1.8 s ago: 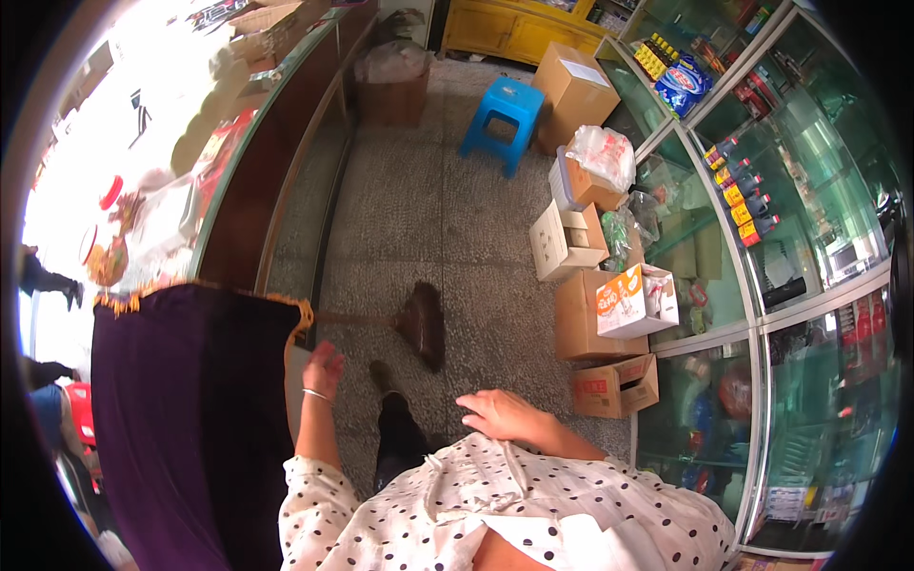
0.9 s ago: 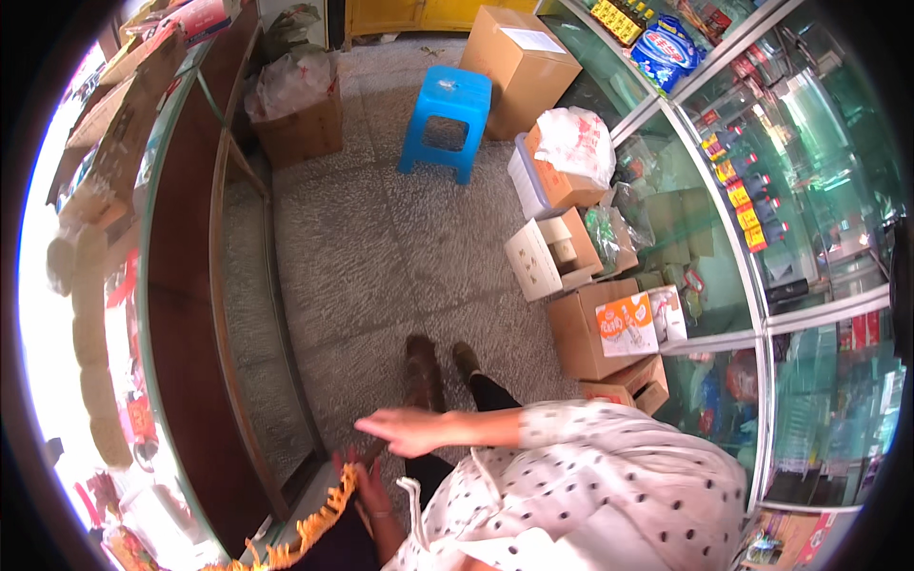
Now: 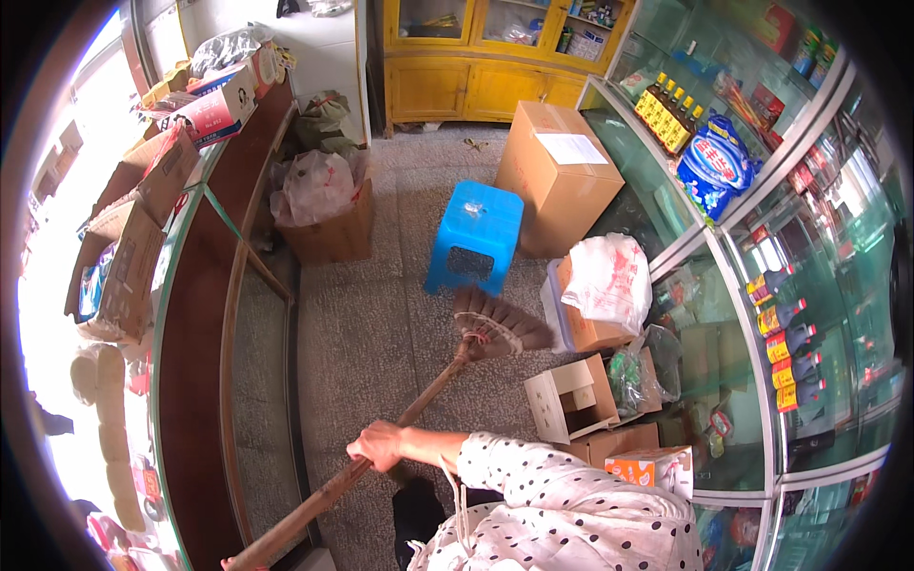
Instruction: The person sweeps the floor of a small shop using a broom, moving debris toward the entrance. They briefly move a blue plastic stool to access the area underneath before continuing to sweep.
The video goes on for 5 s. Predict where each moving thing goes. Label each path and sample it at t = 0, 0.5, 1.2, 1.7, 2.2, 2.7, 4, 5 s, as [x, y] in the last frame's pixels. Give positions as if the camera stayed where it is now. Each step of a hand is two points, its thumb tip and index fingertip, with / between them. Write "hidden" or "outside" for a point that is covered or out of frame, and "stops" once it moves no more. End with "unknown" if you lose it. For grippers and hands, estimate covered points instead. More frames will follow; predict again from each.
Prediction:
wooden-handled broom: [414, 410] [306, 243] [384, 96] [438, 55] [503, 49] [551, 50] [609, 81] [616, 102]
left hand: outside/[224, 561] [209, 271]/[221, 251] [345, 6]/outside [402, 10]/[404, 14] [492, 13]/[492, 16] [542, 22]/[544, 24] [601, 45]/[598, 47] [600, 76]/[598, 75]
right hand: [375, 464]/[363, 458] [309, 259]/[307, 260] [383, 93]/[383, 90] [410, 90]/[409, 89] [491, 75]/[493, 72] [539, 69]/[544, 68] [587, 93]/[590, 93] [600, 106]/[604, 105]

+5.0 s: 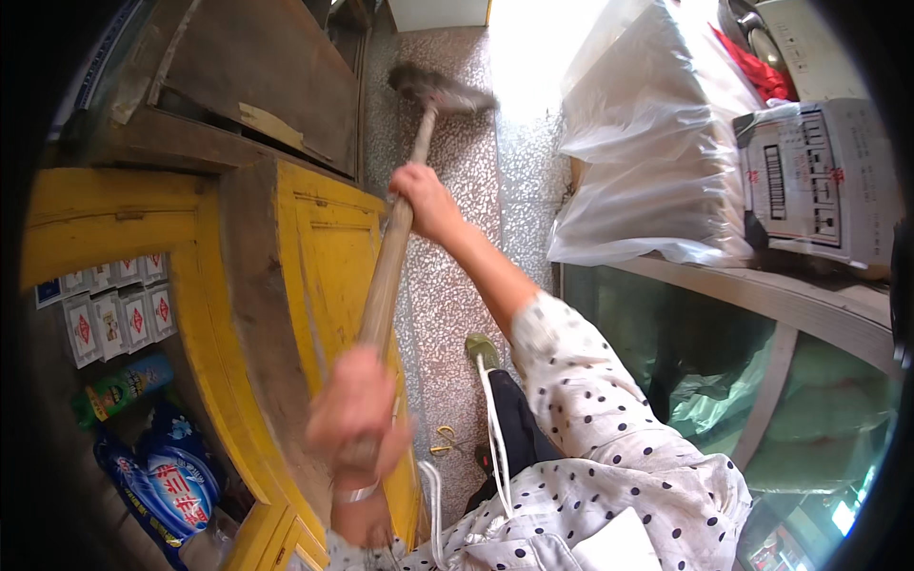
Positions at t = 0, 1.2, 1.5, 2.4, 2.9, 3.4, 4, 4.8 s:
wooden-handled broom: [413, 171] [468, 535] outside outside outside outside outside outside
left hand: [420, 418]/[397, 422] outside outside outside outside outside outside outside
right hand: [384, 227]/[382, 213] [454, 522]/[457, 518] outside outside outside/[513, 570] outside outside outside

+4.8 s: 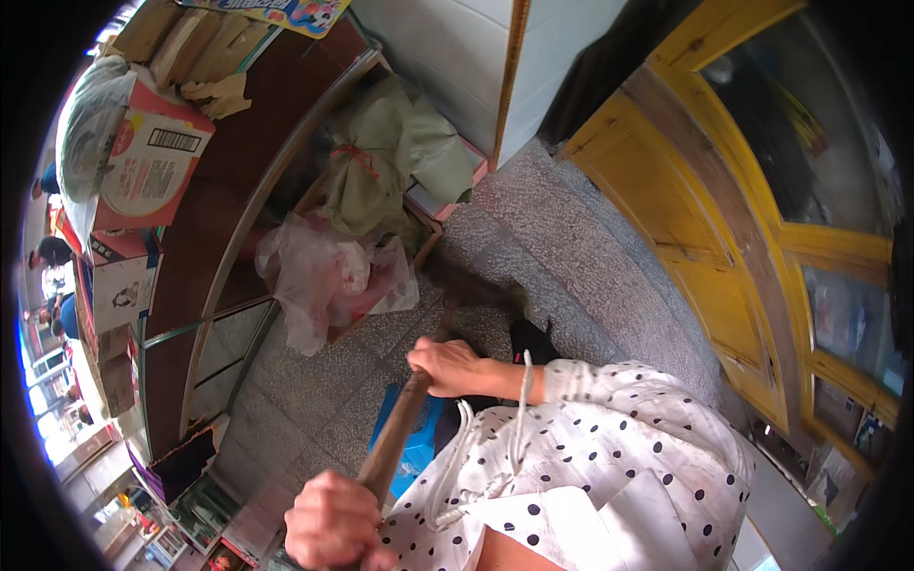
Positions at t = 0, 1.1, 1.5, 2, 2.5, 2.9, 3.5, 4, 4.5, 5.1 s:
wooden-handled broom: [420, 380] [398, 403] [470, 369] [464, 367] [444, 371] [415, 388] [518, 295] [479, 312] [548, 277] [407, 431]
yellow-handled scissors: [470, 300] [470, 300] [470, 300] [469, 307] [456, 315] [395, 374] [403, 357] [694, 187] [721, 158] [721, 158]
left hand: [396, 539]/[364, 532] [337, 524]/[344, 526] [413, 474]/[426, 477] [410, 469]/[422, 474] [405, 471]/[416, 470] [390, 437]/[368, 430] [387, 358]/[382, 331] [384, 340]/[382, 327] [581, 436]/[542, 419] [402, 521]/[391, 524]
right hand: [428, 374]/[428, 362] [433, 390]/[420, 391] [469, 305]/[469, 292] [474, 309]/[488, 308] [461, 319]/[468, 323] [414, 360]/[407, 355] [418, 346]/[404, 317] [679, 184]/[682, 170] [544, 288]/[538, 251] [421, 420]/[421, 412]

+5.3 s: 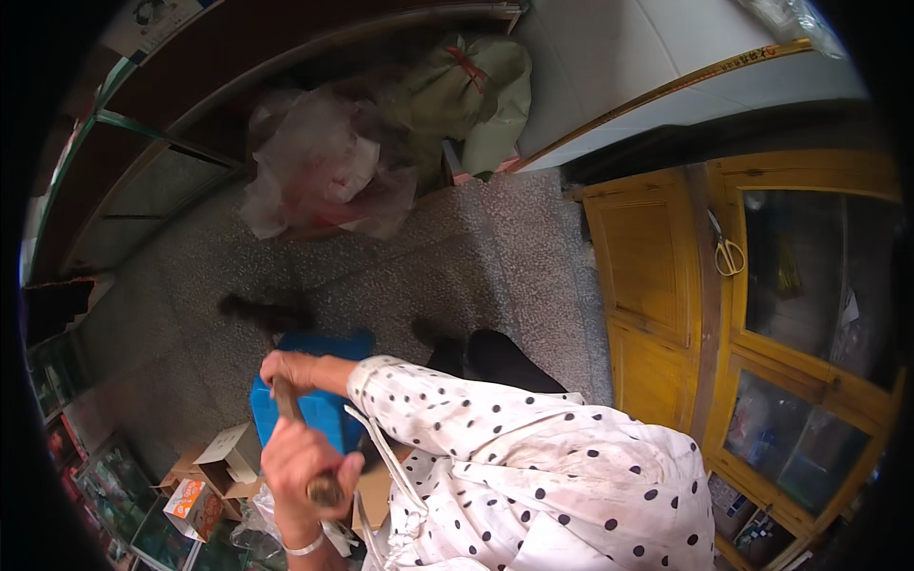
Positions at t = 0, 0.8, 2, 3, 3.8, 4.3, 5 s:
wooden-handled broom: [281, 385] [559, 238] [202, 425] [167, 323] [215, 329] [342, 389] [218, 448]
blue plastic stool: [317, 400] [317, 400] [317, 400] [317, 400] [397, 358] [509, 292] [478, 341]
left hand: [358, 471]/[326, 484] [604, 291]/[609, 284] [251, 531]/[232, 525] [316, 420]/[331, 426] [465, 358]/[451, 352] [556, 251]/[540, 249] [412, 288]/[422, 284]
right hand: [274, 403]/[277, 390] [527, 251]/[530, 241] [230, 384]/[229, 374] [167, 281]/[170, 294] [179, 294]/[182, 306] [287, 383]/[310, 391] [179, 447]/[193, 449]

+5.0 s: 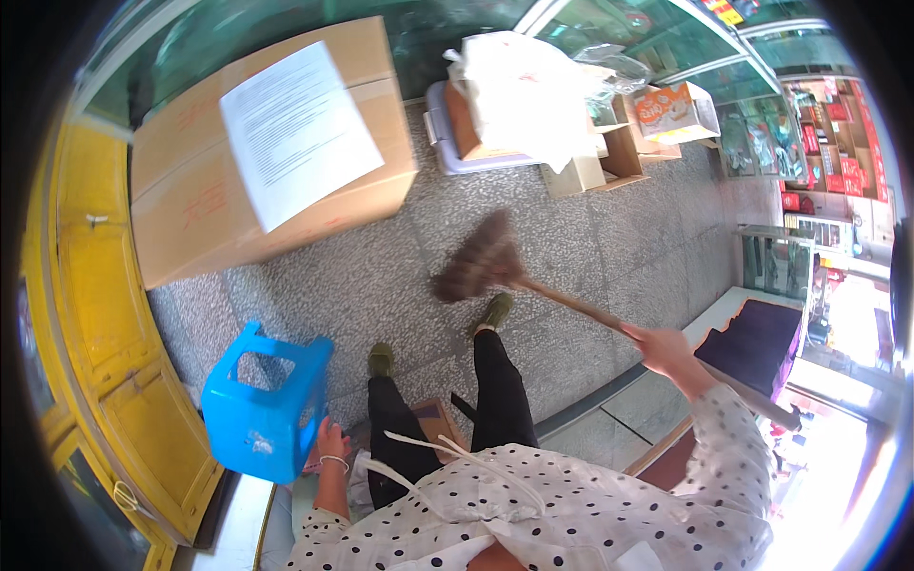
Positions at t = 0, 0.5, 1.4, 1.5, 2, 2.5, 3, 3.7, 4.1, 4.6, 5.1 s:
wooden-handled broom: [593, 311] [644, 281] [614, 374] [648, 343] [727, 235] [667, 300] [676, 299] [720, 208] [706, 175] [719, 299] [701, 349]
blue plastic stool: [266, 404] [296, 411] stops
open cream cardboard box: [597, 157] [597, 157] [597, 157] [597, 157] [601, 162] [607, 179] [605, 176] [609, 159] stops
left hand: [335, 426]/[328, 417] [419, 356]/[412, 349] [609, 238]/[603, 237] [612, 221]/[606, 222] [588, 167]/[583, 153] [580, 156]/[578, 156] [569, 143]/[568, 143] [572, 168]/[573, 164] [591, 154]/[590, 153] [669, 205]/[668, 210] [750, 337]/[752, 340]
right hand: [640, 345]/[626, 328] [672, 308]/[664, 301] [617, 385]/[616, 391] [649, 333]/[650, 338] [734, 252]/[733, 249] [680, 314]/[677, 312] [690, 312]/[686, 309] [725, 219]/[726, 220] [710, 188]/[711, 182] [719, 325]/[719, 306] [656, 351]/[654, 346]

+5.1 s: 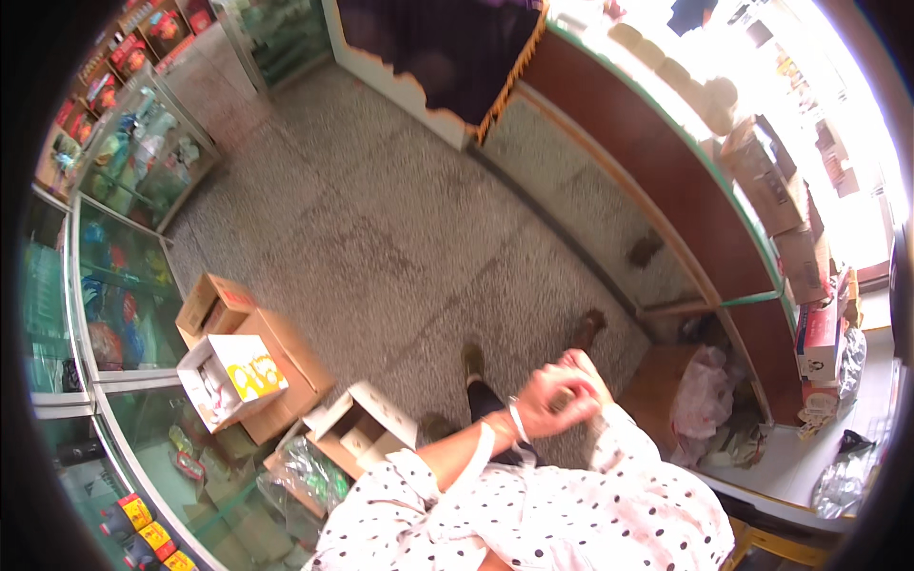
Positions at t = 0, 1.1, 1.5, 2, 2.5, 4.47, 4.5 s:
wooden-handled broom: [578, 360] [463, 351] [327, 252] [589, 294] [529, 138] [324, 59] [326, 62]
left hand: [591, 409]/[594, 398] [392, 407]/[392, 394] [364, 395]/[380, 378] [601, 292]/[602, 279] [599, 154]/[595, 143] [282, 36]/[281, 28] [266, 28]/[268, 21]
right hand: [568, 353]/[564, 359] [441, 364]/[445, 367] [305, 271]/[310, 277] [575, 303]/[574, 305] [477, 155]/[479, 156] [304, 98]/[303, 99] [307, 107]/[306, 108]

